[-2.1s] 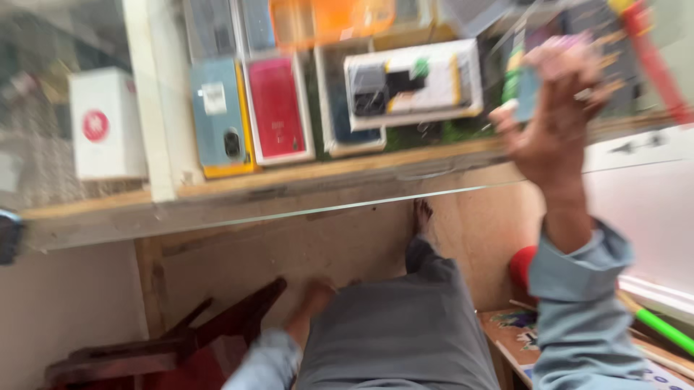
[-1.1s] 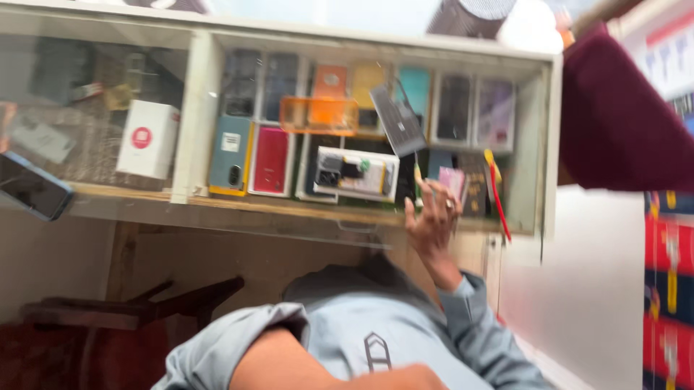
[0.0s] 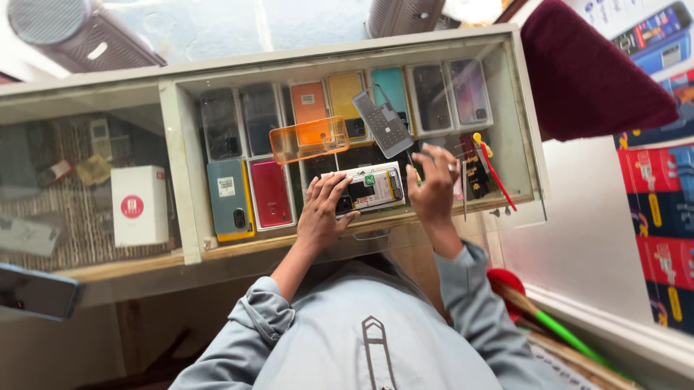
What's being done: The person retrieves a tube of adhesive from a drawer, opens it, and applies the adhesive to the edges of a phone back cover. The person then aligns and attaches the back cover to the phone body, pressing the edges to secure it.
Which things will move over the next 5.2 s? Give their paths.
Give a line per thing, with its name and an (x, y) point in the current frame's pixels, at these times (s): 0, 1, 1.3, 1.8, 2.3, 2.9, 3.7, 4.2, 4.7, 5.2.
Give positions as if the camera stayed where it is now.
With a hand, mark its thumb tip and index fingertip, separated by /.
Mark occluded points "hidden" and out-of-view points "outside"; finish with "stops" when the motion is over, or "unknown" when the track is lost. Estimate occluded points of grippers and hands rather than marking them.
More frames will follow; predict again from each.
red and white adhesive carton: hidden hidden hidden hidden hidden hidden outside outside outside (503, 124)
left hand: (358, 215)/(348, 177) (683, 374)/(693, 367) outside outside outside outside outside outside outside (461, 109)/(435, 101)
right hand: (409, 170)/(416, 158) (683, 337)/(690, 329) outside outside unknown

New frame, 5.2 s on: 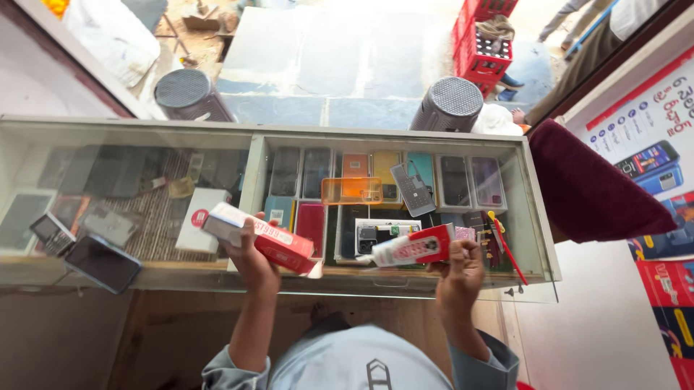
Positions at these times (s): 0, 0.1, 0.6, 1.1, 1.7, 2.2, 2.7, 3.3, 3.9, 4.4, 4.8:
red and white adhesive carton: (260, 238) (250, 240) (233, 220) (215, 270) stops
red and white adhesive tube: (414, 248) (412, 244) (344, 230) (335, 239) (348, 243) (331, 255) (330, 266) (322, 274) stops
small white tube cap: (364, 259) (363, 266) (309, 264) hidden hidden (312, 297) (315, 312) (306, 322) (311, 318) stops
left hand: (248, 222)/(240, 213) (247, 220)/(221, 213) (270, 218)/(245, 205) (331, 253)/(332, 249) (349, 259)/(348, 256) (335, 227)/(337, 225) (331, 230)/(337, 234) (325, 230)/(331, 246) (332, 237)/(335, 247) (325, 237)/(328, 248) (334, 242)/(334, 248)
right hand: (459, 243)/(456, 242) (453, 232)/(449, 230) (382, 207)/(368, 214) (362, 202)/(334, 211) (362, 212)/(346, 222) (349, 223)/(341, 220) (347, 232)/(348, 233) (344, 247)/(344, 240) (341, 241)/(339, 241) (337, 255)/(343, 248) (341, 245)/(341, 249)

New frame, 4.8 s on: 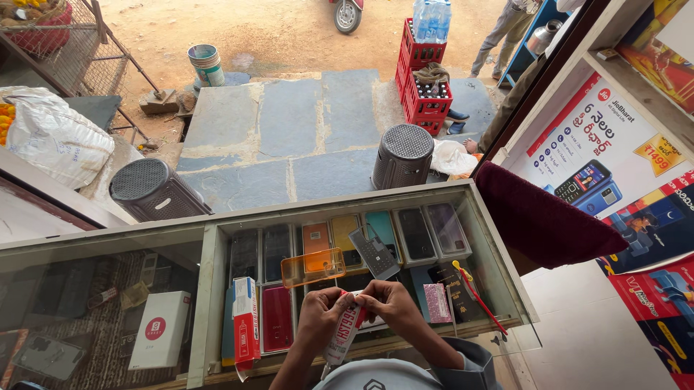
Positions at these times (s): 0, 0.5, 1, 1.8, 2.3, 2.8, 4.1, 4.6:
red and white adhesive tube: (344, 329) (348, 329) (345, 330) (347, 325) (351, 334) (349, 342) (366, 332) (394, 287)
small white tube cap: (325, 372) (332, 372) (327, 373) (339, 368) (329, 374) (328, 383) hidden (357, 289)
left hand: (352, 296)/(354, 302) (355, 296)/(355, 308) (356, 297)/(357, 309) (350, 297)/(354, 300) (360, 304)/(360, 310) (360, 307)/(360, 316) (379, 307)/(375, 310) (368, 294)/(366, 279)
right hand: (358, 299)/(360, 304) (358, 304)/(364, 304) (355, 303)/(359, 306) (356, 299)/(357, 302) (364, 310)/(362, 324) (363, 313)/(365, 331) (368, 321)/(367, 339) (412, 275)/(390, 290)

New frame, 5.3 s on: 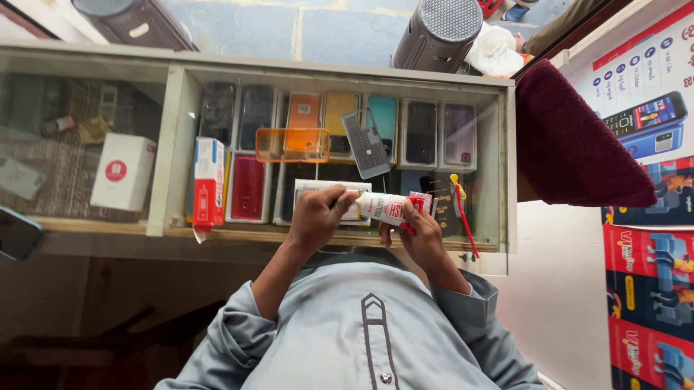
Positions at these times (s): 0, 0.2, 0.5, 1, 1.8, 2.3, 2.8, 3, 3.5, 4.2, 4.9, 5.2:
red and white adhesive tube: (391, 208) (398, 206) (398, 210) (388, 204) (422, 181) (429, 181) (410, 166) (403, 164) (409, 164) (387, 180) (360, 187) (350, 194)
small white tube cap: (351, 199) (357, 195) (356, 203) (340, 192) (259, 156) (263, 173) stops
dark grey phone back cover: (367, 143) (367, 143) (367, 143) (367, 143) (367, 143) (367, 143) (369, 141) (370, 145) (366, 139) (325, 138) (329, 180) (328, 186)
left hand: (356, 194)/(348, 203) (357, 189)/(356, 202) (359, 192)/(358, 212) (348, 185)/(345, 196) (264, 161)/(262, 152) (278, 180)/(273, 169) (355, 132)/(346, 103) (358, 135)/(351, 112) (355, 119)/(346, 107) (278, 97)/(332, 81) (273, 150)/(349, 122) (267, 157)/(350, 126)
right hand: (412, 200)/(384, 207) (420, 197)/(392, 204) (420, 200)/(396, 199) (414, 193)/(382, 207) (458, 181)/(410, 178) (459, 187)/(420, 183) (429, 172)/(407, 162) (422, 170)/(398, 164) (431, 170)/(405, 160) (418, 182)/(380, 172) (380, 206)/(361, 184) (363, 218)/(359, 177)

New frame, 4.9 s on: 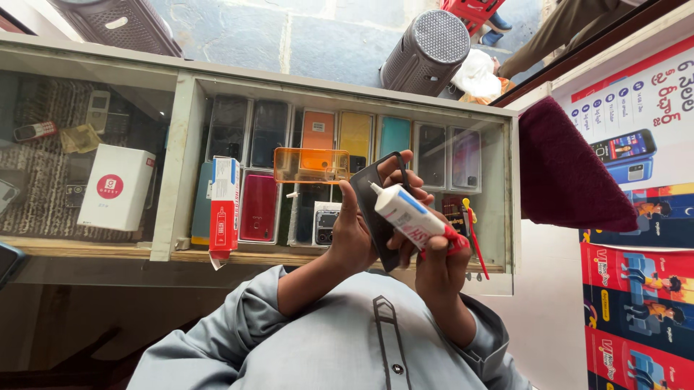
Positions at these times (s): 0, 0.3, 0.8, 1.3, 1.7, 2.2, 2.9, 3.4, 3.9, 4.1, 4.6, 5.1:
red and white adhesive tube: (414, 219) (411, 227) (408, 235) (412, 236) (412, 238) (414, 238) (416, 236) (422, 234) (426, 234) (421, 236) (427, 233) (429, 232)
dark grey phone back cover: (385, 211) (388, 219) (391, 223) (395, 223) (396, 226) stops
left hand: (337, 182)/(405, 154) (337, 191)/(410, 159) (342, 198)/(416, 162) (347, 202)/(420, 167) (345, 203)/(421, 170) (347, 203)/(421, 169) stops
right hand: (443, 241)/(409, 214) (434, 255)/(413, 209) (429, 261)/(414, 211) (434, 261)/(420, 213) (436, 260)/(424, 212) (435, 262)/(425, 215) (440, 260)/(429, 213) (443, 260)/(435, 212) (445, 258)/(439, 213) (446, 257)/(439, 212) (450, 255)/(444, 212) (449, 253)/(446, 211)

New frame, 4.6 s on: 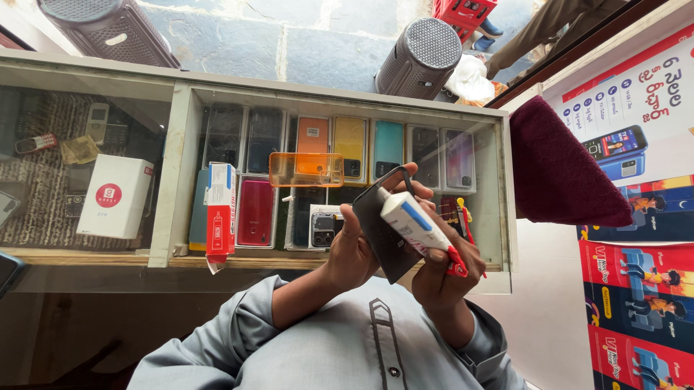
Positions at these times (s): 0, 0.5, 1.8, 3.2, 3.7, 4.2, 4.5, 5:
red and white adhesive tube: (418, 226) (419, 226) (428, 222) (440, 220) (441, 219) (435, 209) stops
right hand: (440, 246)/(434, 206) (439, 244)/(435, 205) (449, 243)/(442, 201) (459, 241)/(453, 200) (460, 239)/(455, 198) (442, 226)/(440, 218) (439, 222)/(445, 228) (439, 224)/(443, 233)

